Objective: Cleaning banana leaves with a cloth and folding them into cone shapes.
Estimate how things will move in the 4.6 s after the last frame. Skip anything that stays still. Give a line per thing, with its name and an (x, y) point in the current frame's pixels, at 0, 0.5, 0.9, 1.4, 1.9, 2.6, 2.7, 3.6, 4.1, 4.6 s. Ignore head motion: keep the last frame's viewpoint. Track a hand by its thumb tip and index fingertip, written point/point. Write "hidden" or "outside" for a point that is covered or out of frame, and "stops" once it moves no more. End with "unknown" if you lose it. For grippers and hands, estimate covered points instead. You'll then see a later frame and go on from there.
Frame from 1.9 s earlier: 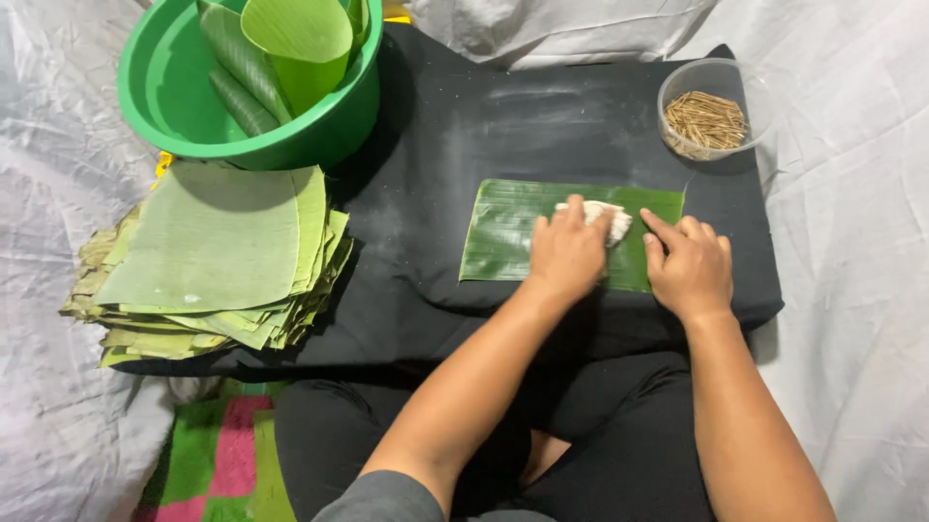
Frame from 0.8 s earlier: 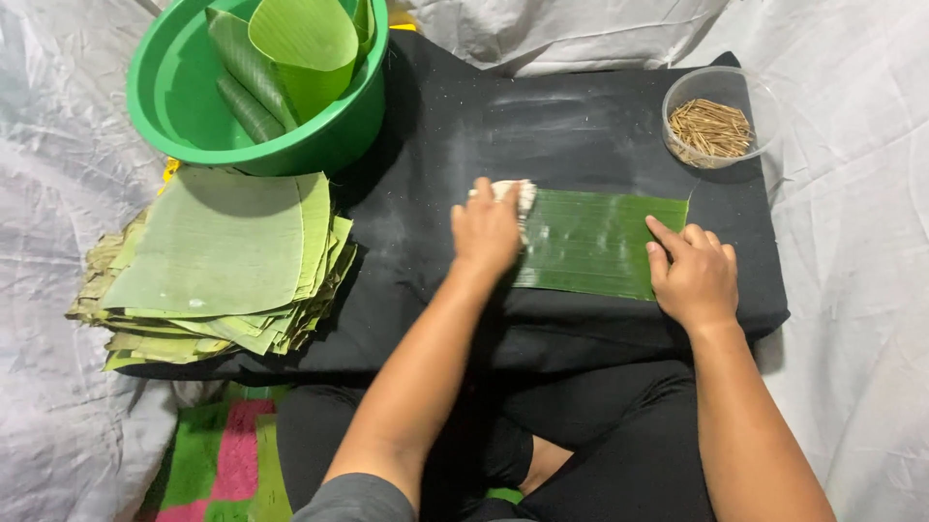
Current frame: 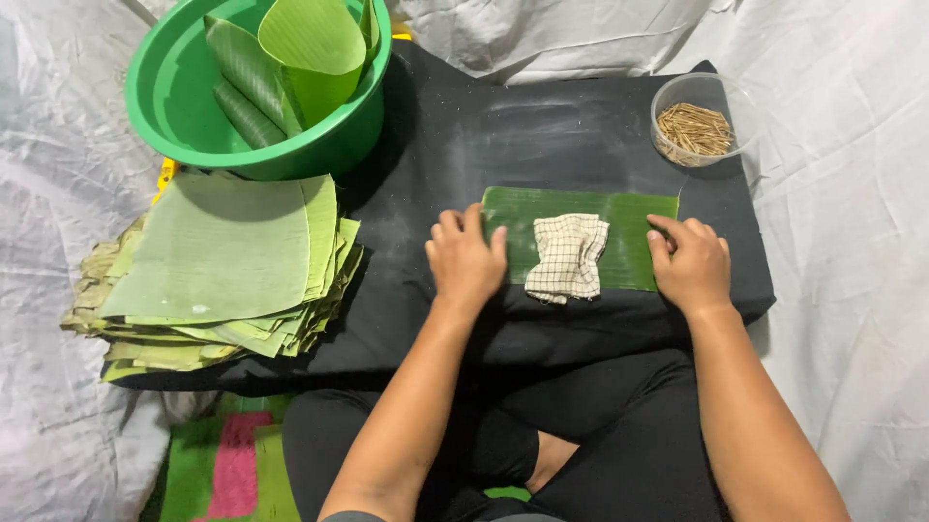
white checkered cloth: (568, 257) (559, 231) (655, 235) (552, 238) (664, 226) (649, 217) (664, 215) (654, 197) (567, 219) (648, 210)
left hand: (502, 234)/(480, 208) (485, 237)/(487, 222) stops
right hand: (652, 238)/(650, 225) (534, 252)/(548, 219) (635, 252)/(646, 222) (527, 258)/(531, 227) (651, 229)/(662, 205) (629, 229)/(637, 203) (644, 227)/(652, 200) (634, 206)/(644, 179) (548, 238)/(552, 212) (635, 224)/(638, 200)

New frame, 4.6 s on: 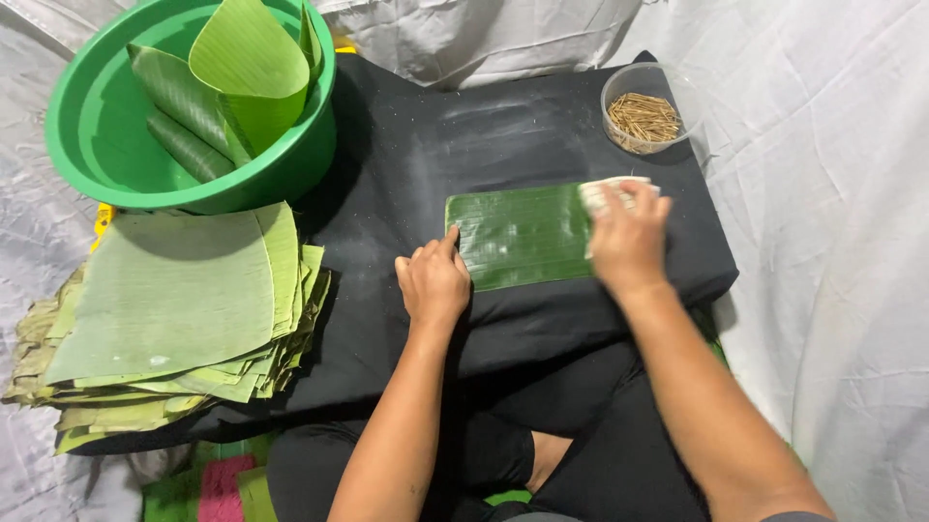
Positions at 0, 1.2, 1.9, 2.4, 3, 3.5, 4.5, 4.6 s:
white checkered cloth: (613, 202) (489, 227) (527, 186) (582, 185) (464, 205) (613, 190) (664, 210) (679, 222)
right hand: (602, 217)/(601, 192) (485, 254)/(475, 228) (529, 216)/(517, 192) (586, 208)/(582, 182) (465, 234)/(460, 207) (604, 205)/(608, 181) (636, 235)/(646, 199) (612, 271)/(622, 222)

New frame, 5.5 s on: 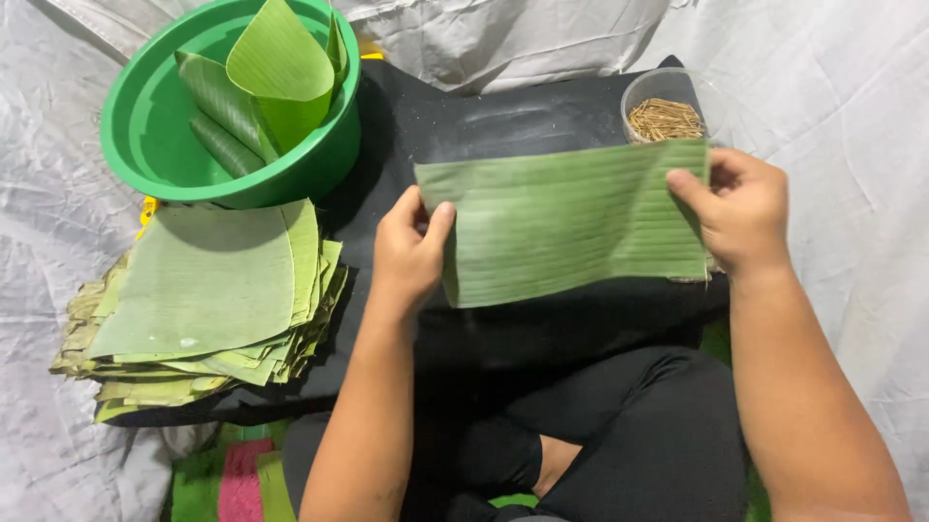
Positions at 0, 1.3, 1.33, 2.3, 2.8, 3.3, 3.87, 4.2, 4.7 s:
glossy green banana leaf piece: (566, 222) (546, 295) (540, 299) (557, 250) (539, 266) (543, 277) (516, 266) (526, 276) (548, 281)
left hand: (447, 213)/(448, 213) (514, 232)/(506, 235) (522, 232)/(514, 238) (476, 224)/(468, 226) (480, 245)/(484, 256) (514, 220)/(511, 226) (461, 227)/(465, 233) (444, 229)/(451, 234) (473, 267)/(469, 279)
right hand: (674, 180)/(681, 166) (591, 269)/(578, 269) (588, 277)/(577, 278) (615, 237)/(630, 230) (549, 253)/(592, 215) (558, 249)/(568, 221) (526, 268)/(554, 248) (564, 280)/(568, 219) (604, 237)/(611, 226)

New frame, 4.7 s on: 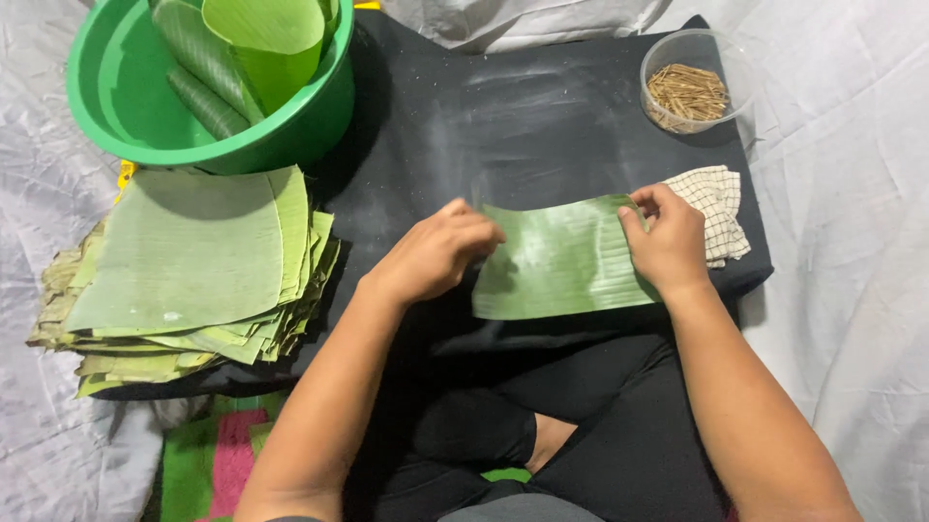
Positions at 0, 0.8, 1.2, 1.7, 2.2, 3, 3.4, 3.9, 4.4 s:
glossy green banana leaf piece: (562, 261) (575, 258) (552, 273) (577, 295) (578, 271) (561, 242) (571, 247) (568, 249) (574, 199)
left hand: (487, 244)/(482, 256) (502, 256)/(487, 255) (554, 191)/(548, 208) (556, 211)/(587, 222) (548, 344)/(565, 273) (567, 316)/(557, 289) (556, 352)/(570, 257) (554, 301)/(557, 285) (561, 260)/(568, 261)
right hand: (623, 216)/(632, 205) (623, 220)/(629, 204) (595, 273)/(578, 276) (615, 244)/(593, 257) (621, 208)/(640, 156) (581, 216)/(601, 162) (581, 275)/(579, 209) (599, 277)/(585, 263) (574, 253)/(624, 193)

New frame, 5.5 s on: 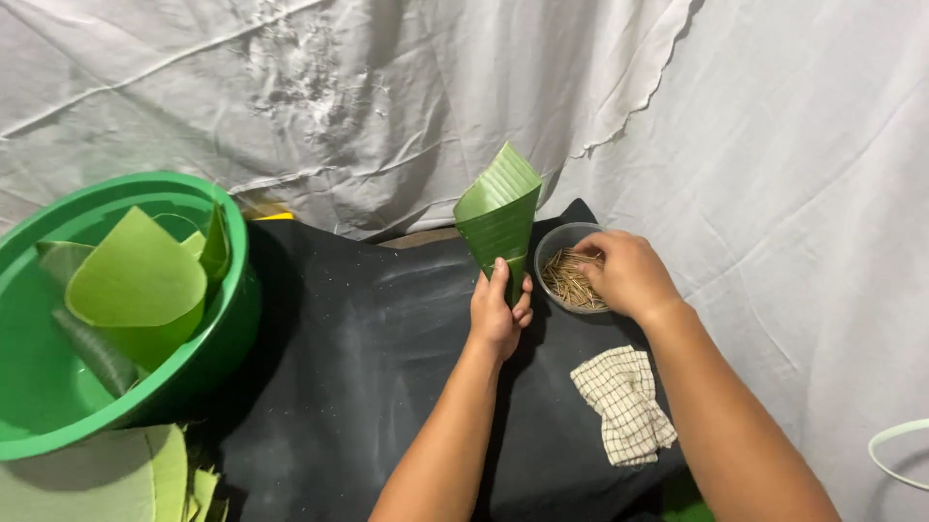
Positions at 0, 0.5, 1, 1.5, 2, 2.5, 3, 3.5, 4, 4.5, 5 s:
glossy green banana leaf piece: (499, 218) (503, 212) (506, 213) (515, 209) (524, 204) (536, 209) (525, 216) (527, 214) (542, 217) (539, 214) (536, 211)
left hand: (496, 259)/(510, 261) (499, 255)/(511, 256) (501, 256)/(517, 258) (514, 263)/(525, 268) (523, 271)/(525, 257) (532, 276)/(527, 263) (510, 268)/(527, 270) (502, 267)/(524, 266) (510, 271)/(531, 263) (513, 271)/(524, 244) (516, 275)/(522, 243)
right hand: (581, 271)/(580, 254) (582, 258)/(568, 249) (553, 282)/(549, 274) (545, 280)/(540, 274) (551, 278)/(542, 271) (548, 286)/(552, 289) (547, 284)/(540, 283) (552, 283)/(544, 283) (552, 285)/(555, 276) (548, 284)/(561, 271) (551, 284)/(555, 276)

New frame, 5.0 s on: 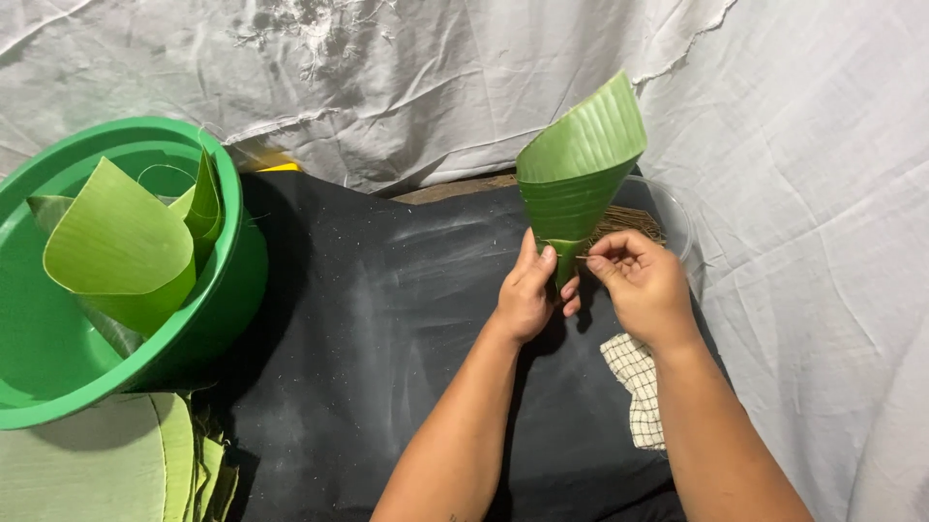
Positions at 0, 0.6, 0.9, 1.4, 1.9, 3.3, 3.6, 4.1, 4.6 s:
glossy green banana leaf piece: (578, 175) (578, 175) (586, 174) (587, 199) (380, 318) (161, 184) (176, 181) (160, 191) (145, 219)
left hand: (550, 248)/(559, 212) (546, 247)/(561, 214) (548, 250)/(569, 214) (576, 288)/(562, 244) (364, 405)/(345, 349) (173, 230)/(178, 226) (169, 235)/(175, 220) (165, 265)/(139, 200) (22, 458)/outside
right hand: (589, 260)/(594, 251) (592, 259)/(591, 254) (588, 251)/(592, 264) (553, 273)/(575, 235) (410, 389)/(403, 324) (168, 237)/(164, 130) (203, 245)/(214, 194) (209, 262)/(221, 199) (178, 440)/(192, 389)

